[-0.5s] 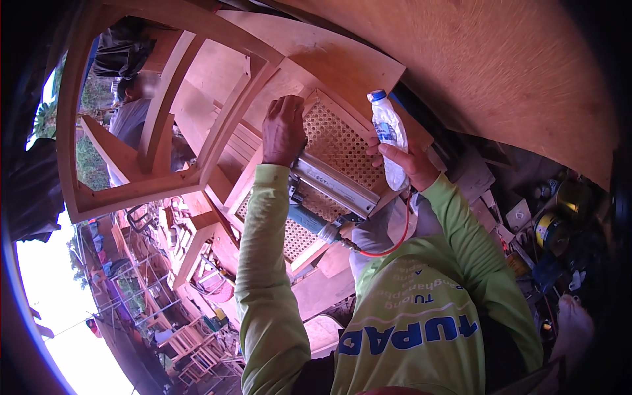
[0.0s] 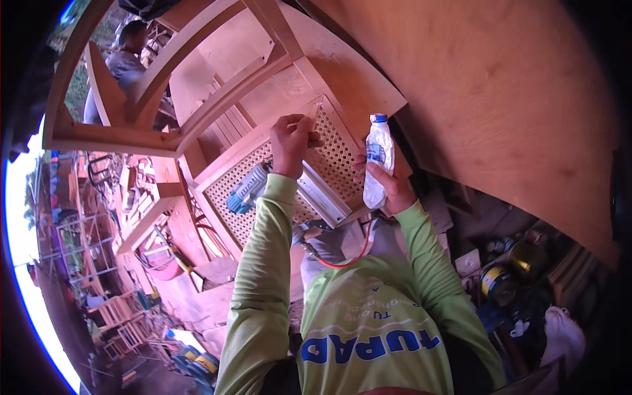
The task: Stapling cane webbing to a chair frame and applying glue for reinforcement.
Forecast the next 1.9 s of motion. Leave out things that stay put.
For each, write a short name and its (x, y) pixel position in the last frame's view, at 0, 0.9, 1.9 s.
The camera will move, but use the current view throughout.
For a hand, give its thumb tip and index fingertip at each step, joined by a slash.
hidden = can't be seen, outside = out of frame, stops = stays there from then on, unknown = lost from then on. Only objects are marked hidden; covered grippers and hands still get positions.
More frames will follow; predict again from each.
small wooden glue spreader stick: (314, 114) (328, 114) (294, 119)
left hand: (307, 117)/(311, 121) (329, 122)/(324, 124) (302, 119)/(289, 124)

